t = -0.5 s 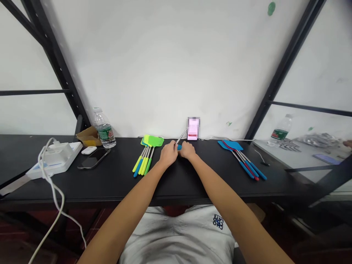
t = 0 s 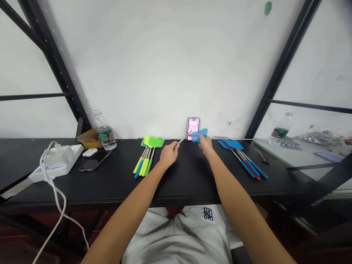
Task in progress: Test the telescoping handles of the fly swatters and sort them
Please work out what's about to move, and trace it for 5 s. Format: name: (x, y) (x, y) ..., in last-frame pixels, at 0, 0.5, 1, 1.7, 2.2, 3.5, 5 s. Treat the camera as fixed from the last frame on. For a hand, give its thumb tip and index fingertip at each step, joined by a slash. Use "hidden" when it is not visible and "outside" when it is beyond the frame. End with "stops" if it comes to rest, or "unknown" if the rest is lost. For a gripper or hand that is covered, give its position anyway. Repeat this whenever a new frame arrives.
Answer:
blue fly swatter head: (199, 135) (203, 130) (205, 130) (205, 131) (203, 129) (203, 133) (210, 133)
telescoping swatter handle with blue grip: (178, 144) (180, 146) (180, 146) (182, 147) (181, 146) (182, 147) (187, 147)
left hand: (178, 146)/(179, 148) (180, 148)/(181, 150) (180, 148)/(181, 150) (182, 149)/(182, 152) (181, 149)/(181, 152) (181, 150)/(180, 153) (183, 151)/(182, 153)
right hand: (196, 135)/(199, 138) (199, 130)/(201, 135) (200, 129)/(202, 135) (197, 133)/(198, 137) (195, 132)/(196, 138) (189, 138)/(190, 144) (199, 135)/(200, 141)

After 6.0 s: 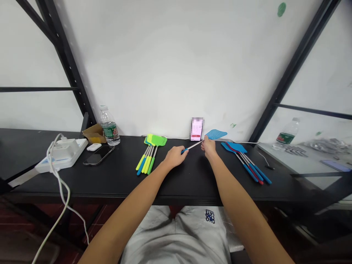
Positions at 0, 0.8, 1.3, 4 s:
blue fly swatter head: (216, 134) (212, 134) (217, 134) (197, 129)
telescoping swatter handle with blue grip: (191, 147) (188, 147) (188, 144) (184, 154)
left hand: (188, 151)/(185, 155) (183, 151)/(183, 153) (179, 148)/(180, 150) (188, 152)/(185, 156)
right hand: (204, 135)/(207, 141) (198, 135)/(202, 142) (203, 132)/(206, 141) (189, 139)/(190, 147)

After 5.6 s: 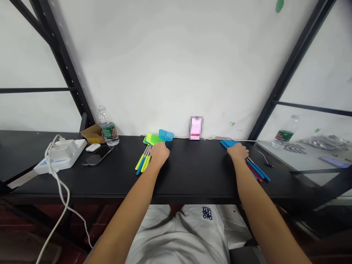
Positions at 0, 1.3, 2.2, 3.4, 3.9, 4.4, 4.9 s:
blue fly swatter head: (166, 136) (160, 139) stops
blue fly swatter head: (231, 144) (219, 136) (182, 143) (227, 141) (254, 141) (251, 141) (226, 140)
metal telescoping swatter rod: (250, 160) (245, 155) (204, 150) (204, 144) (223, 145) (221, 145) (202, 146)
blue swatter handle grip: (262, 172) (261, 172) (217, 153) hidden (208, 147) (204, 147) (188, 149)
left hand: (165, 150)/(163, 149) (158, 149)/(150, 144) (161, 149)/(152, 144) (167, 144)/(163, 142) (132, 143)/(131, 140) (121, 148)/(109, 147) (196, 153)/(192, 146)
right hand: (229, 149)/(237, 146) (227, 146)/(226, 143) (194, 146)/(194, 146) (210, 137)/(205, 142) (234, 136)/(226, 138) (231, 137)/(224, 139) (205, 138)/(201, 144)

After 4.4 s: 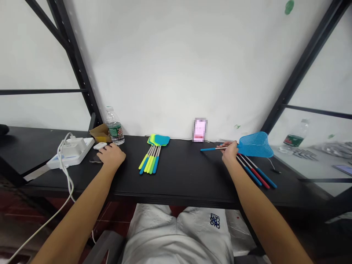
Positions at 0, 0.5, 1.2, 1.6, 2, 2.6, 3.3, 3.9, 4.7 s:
blue fly swatter head: (256, 145) (229, 143) (215, 142) (208, 145) (209, 143) (210, 141) (212, 142) (202, 153) (199, 159)
metal telescoping swatter rod: (224, 148) (205, 148) (203, 150) (189, 158) (190, 157) (190, 156) (188, 156) (188, 157) (191, 155)
blue swatter handle grip: (207, 150) (191, 151) (179, 161) (172, 168) (172, 168) (171, 169) (170, 168) (170, 168) (171, 164)
left hand: (127, 147)/(115, 146) (199, 155)/(195, 148) (200, 153)/(198, 155) (198, 153)/(199, 154) (198, 152)/(199, 154) (198, 150)/(199, 154) (201, 149)/(196, 157) (197, 151)/(195, 157) (199, 152)/(197, 154)
right hand: (235, 140)/(228, 142) (209, 140)/(204, 146) (205, 141)/(211, 148) (196, 147)/(201, 154) (198, 145)/(203, 150) (200, 142)/(201, 148) (211, 140)/(216, 144) (209, 144)/(211, 148) (197, 148)/(202, 154)

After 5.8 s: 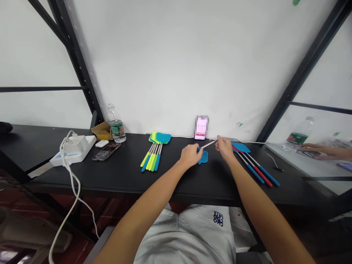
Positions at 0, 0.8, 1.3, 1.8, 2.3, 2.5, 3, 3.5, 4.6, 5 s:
metal telescoping swatter rod: (210, 143) (213, 142) (220, 142) (219, 143) (222, 142) (221, 142) (215, 141) stops
blue swatter handle grip: (199, 150) (198, 149) (190, 148) hidden hidden hidden hidden hidden hidden hidden
left hand: (202, 149)/(199, 152) (204, 148)/(198, 153) (192, 145)/(190, 150) (187, 150)/(186, 150) (189, 148)/(185, 149) (188, 146)/(185, 148) (187, 145)/(184, 148) (187, 144)/(183, 148) (187, 145)/(183, 147) (188, 150)/(182, 147)
right hand: (216, 135)/(219, 143) (215, 134)/(221, 143) (224, 135)/(228, 142) (223, 136)/(222, 145) (225, 135)/(224, 142) (222, 136)/(223, 142) (212, 142)/(213, 146) (209, 147)/(211, 149) (208, 149)/(211, 150) (210, 144)/(213, 147)

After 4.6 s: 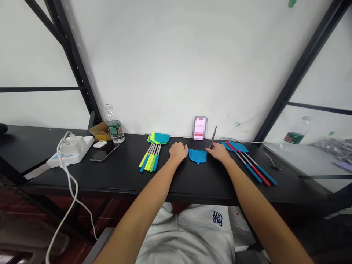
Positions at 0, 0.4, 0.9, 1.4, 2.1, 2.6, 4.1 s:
blue fly swatter head: (197, 155) (197, 155) (197, 155) (197, 155) (197, 155) (197, 155) (210, 150)
metal telescoping swatter rod: (212, 140) (212, 140) (214, 140) (214, 139) (211, 140) (207, 143) (195, 141)
left hand: (186, 145)/(182, 148) (187, 150)/(181, 148) (185, 150)/(183, 149) (194, 150)/(193, 149) (197, 150)/(196, 150) (197, 149)/(197, 149) (192, 145)/(191, 148)
right hand: (206, 149)/(210, 150) (209, 144)/(212, 147) (212, 140)/(213, 145) (214, 134)/(212, 140) (212, 134)/(210, 141) (210, 135)/(208, 142) (207, 143)/(213, 147)

